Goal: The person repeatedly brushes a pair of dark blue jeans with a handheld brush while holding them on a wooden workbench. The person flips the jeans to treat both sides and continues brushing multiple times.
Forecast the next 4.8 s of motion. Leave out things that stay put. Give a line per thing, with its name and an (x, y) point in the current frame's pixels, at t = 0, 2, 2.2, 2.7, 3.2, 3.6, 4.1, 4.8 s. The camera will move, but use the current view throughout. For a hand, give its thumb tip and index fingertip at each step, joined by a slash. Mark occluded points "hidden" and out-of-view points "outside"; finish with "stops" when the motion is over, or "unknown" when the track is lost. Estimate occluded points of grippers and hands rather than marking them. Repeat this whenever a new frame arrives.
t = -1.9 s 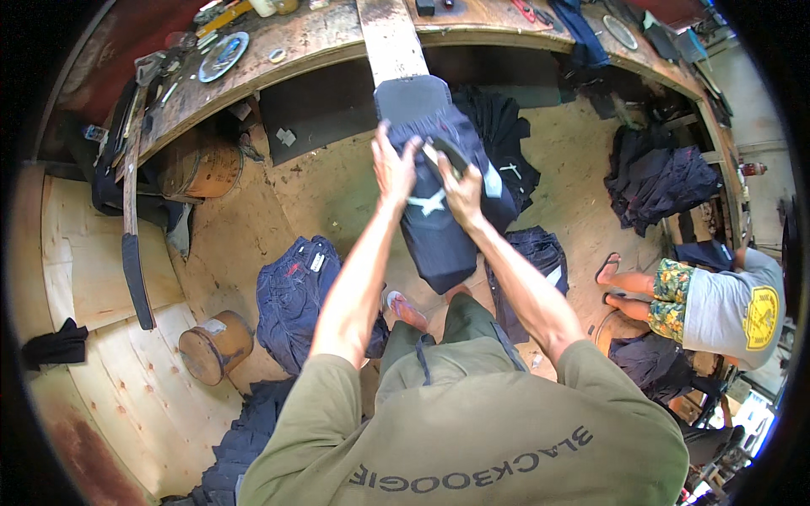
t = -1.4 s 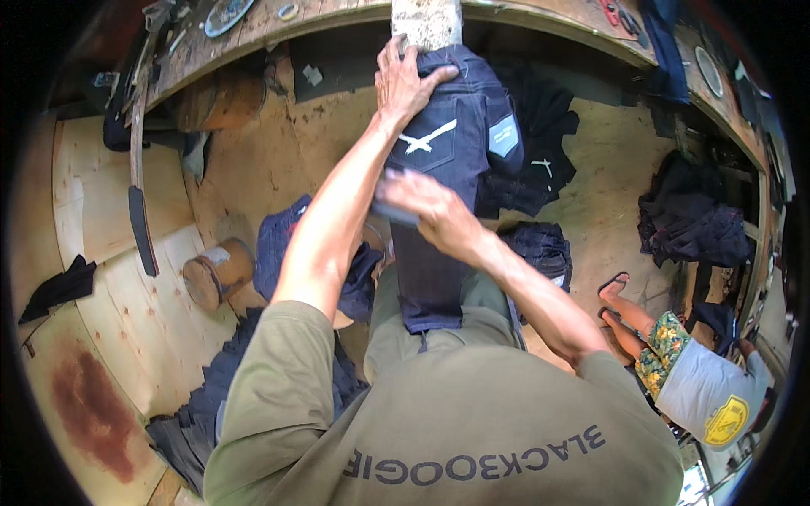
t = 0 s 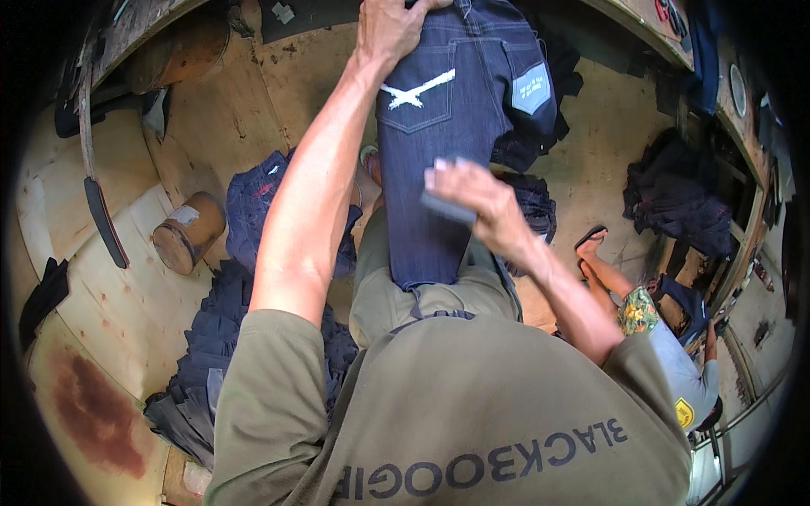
dark blue jeans with a light blue pocket: (440, 126) (463, 102) (451, 127) (385, 154) (414, 108) (429, 126) stops
dark handheld brush block: (449, 206) (445, 200) (416, 280) (478, 241) (429, 223) (404, 236) (420, 221) (421, 253)
left hand: outside (374, 298)/(369, 302) (334, 278)/(325, 266) (313, 188)/(312, 186) (476, 76)/(466, 13) (484, 38)/(464, 10) (486, 35)/(468, 7) (505, 42)/(488, 12)
right hand: (480, 188)/(427, 174) (429, 194)/(455, 177) (414, 291)/(411, 272) (491, 222)/(478, 207) (445, 220)/(417, 194) (427, 225)/(383, 200) (451, 223)/(402, 199) (438, 240)/(405, 223)

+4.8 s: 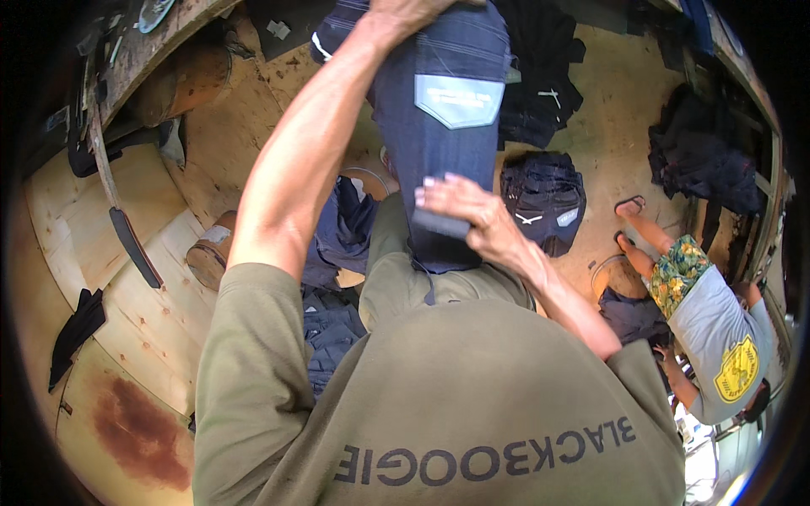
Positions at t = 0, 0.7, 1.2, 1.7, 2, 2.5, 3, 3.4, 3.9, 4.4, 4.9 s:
dark blue jeans with a light blue pocket: (443, 116) (459, 111) (453, 133) (436, 112) (427, 80) (466, 145) (531, 258) (543, 210) stops
dark handheld brush block: (442, 221) (390, 165) (429, 100) (436, 194) (520, 81) (430, 137) (550, 375) (571, 260) (427, 276) (366, 294) (524, 207)
dark blue jeans with a red waist label: (342, 230) (342, 230) (342, 230) (342, 230) (342, 230) (342, 230) (342, 230) (342, 230) (314, 227) (316, 268) (461, 247)
left hand: (483, 0)/outside (501, 3)/outside outside outside (433, 247)/(406, 243) (413, 278)/(406, 261) (490, 330)/(495, 313) (454, 261)/(449, 242) (297, 212)/(291, 193) (335, 293)/(333, 284) (440, 209)/(428, 206)
right hand: (458, 205)/(420, 192) (422, 153)/(369, 128) (436, 151)/(401, 129) (445, 190)/(416, 180) (505, 89)/(492, 65) (421, 159)/(441, 131) (540, 387)/(549, 368) (570, 264)/(570, 250) (425, 284)/(422, 272) (375, 300)/(361, 293) (526, 225)/(527, 197)

